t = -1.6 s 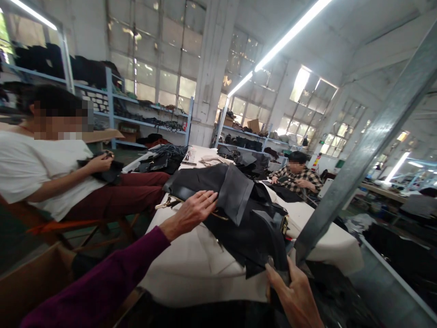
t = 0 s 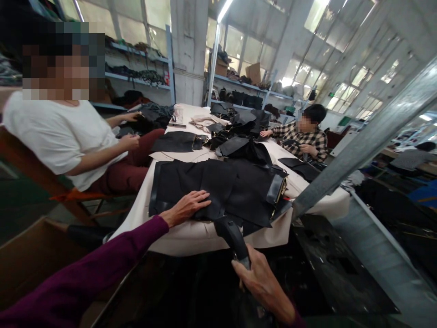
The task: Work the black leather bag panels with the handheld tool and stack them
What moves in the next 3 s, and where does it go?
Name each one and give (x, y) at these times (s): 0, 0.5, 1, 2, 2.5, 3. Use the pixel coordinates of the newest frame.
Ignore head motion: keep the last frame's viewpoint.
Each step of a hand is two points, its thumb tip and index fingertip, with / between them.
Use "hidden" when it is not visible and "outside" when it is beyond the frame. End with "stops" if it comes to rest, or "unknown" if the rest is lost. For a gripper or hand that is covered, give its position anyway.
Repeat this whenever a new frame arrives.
black handheld tool: (236, 242) (249, 217) hidden hidden (283, 239) (256, 293)
black leather bag panel with gold zipper: (212, 187) (208, 187) (206, 186) (206, 187) (202, 202) outside
left hand: (202, 206)/(211, 203) (200, 206)/(210, 203) (200, 207)/(210, 203) (199, 203)/(207, 203) (194, 151)/(196, 152) (181, 257)/(190, 245)
right hand: (236, 260)/(237, 262) (243, 231)/(245, 234) unknown

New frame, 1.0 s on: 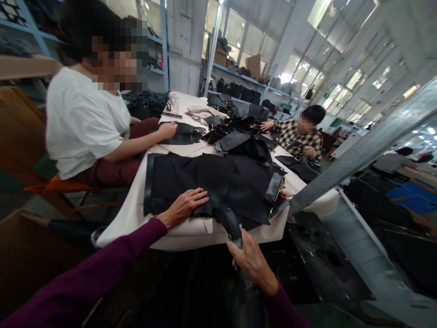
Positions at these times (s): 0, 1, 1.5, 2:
black handheld tool: hidden hidden (290, 241) (266, 297)
black leather bag panel with gold zipper: (206, 182) (206, 184) (208, 202) outside
left hand: (200, 204)/(210, 200) (199, 200)/(207, 200) (202, 146)/(202, 146) (186, 260)/(194, 246)

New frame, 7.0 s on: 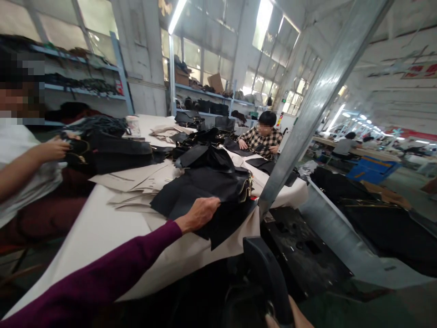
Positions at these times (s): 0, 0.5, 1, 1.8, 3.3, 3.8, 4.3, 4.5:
black handheld tool: hidden (179, 260) (136, 256) (136, 237) hidden hidden (118, 289) (97, 297)
black leather bag panel with gold zipper: (205, 196) (125, 256) (74, 312) (99, 317) (131, 235) (109, 241) outside hidden
left hand: (217, 205)/(216, 211) (135, 233)/(147, 224) (121, 245)/(136, 225) (123, 258)/(137, 224) (93, 217)/(98, 206) (106, 197)/(109, 202) (37, 222)/(4, 243) (30, 249)/(47, 261)

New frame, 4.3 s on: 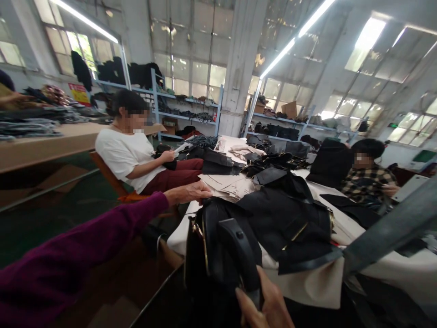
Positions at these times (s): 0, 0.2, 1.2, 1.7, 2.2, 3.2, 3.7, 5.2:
black handheld tool: (244, 255) (235, 252) (260, 236) (312, 267) (327, 298) (261, 273) (276, 264) (254, 271)
black leather bag panel with gold zipper: (217, 257) (214, 266) (220, 238) (242, 153) (251, 201) (248, 204) (246, 204) hidden
left hand: (215, 197)/(204, 202) (214, 209)/(214, 218) (209, 203)/(205, 208) (235, 113)/(232, 123) (254, 252)/(256, 259) (237, 226)/(232, 236) (236, 223)/(233, 235) unknown
right hand: (239, 286)/(239, 284) (231, 284)/(234, 283) (254, 254)/(257, 261) (304, 293)/(304, 297) outside (257, 295)/(259, 296) (270, 285)/(273, 287) (255, 300)/(256, 298)

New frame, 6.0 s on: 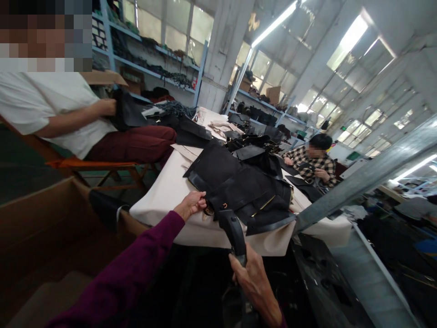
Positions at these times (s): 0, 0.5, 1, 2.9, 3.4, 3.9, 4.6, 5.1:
black handheld tool: (236, 235) (248, 250) (263, 244) hidden (203, 192) (211, 185) (248, 222) (263, 210)
black leather bag panel with gold zipper: (224, 180) (224, 180) (211, 170) (214, 185) (219, 183) (225, 187) (220, 190) (213, 193)
left hand: (206, 193)/(201, 194) (212, 182)/(209, 179) (218, 200)/(217, 198) (181, 181)/(181, 183) (183, 188)/(184, 185) (188, 190)/(189, 188) (181, 192)/(183, 191) (177, 191)/(179, 187)
right hand: (231, 254)/(232, 255) (247, 273)/(248, 275) (258, 269)/(259, 274) unknown

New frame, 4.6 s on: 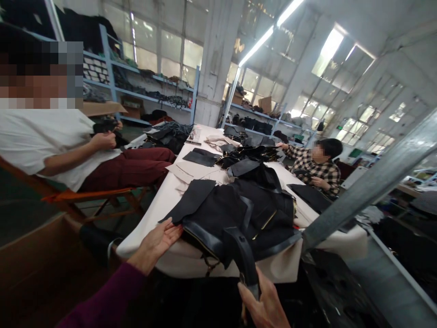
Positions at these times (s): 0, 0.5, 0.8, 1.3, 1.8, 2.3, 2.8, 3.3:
black handheld tool: (244, 255) (261, 236) (256, 226) (266, 246) (255, 254) (245, 262) (246, 236) (207, 240)
black leather bag panel with gold zipper: (215, 214) (208, 218) (210, 215) (214, 208) (207, 209) (192, 213) (193, 213) (184, 213)
left hand: (173, 222)/(175, 220) (169, 221)/(171, 216) (172, 222)/(175, 220) (185, 194)/(184, 197) (194, 232)/(199, 234) (181, 252)/(191, 251) (186, 251)/(192, 249) (165, 225)/(162, 222)
right hand: (241, 281)/(242, 282) (257, 247)/(260, 252) (250, 237)/(252, 242) (258, 270)/(259, 271) unknown

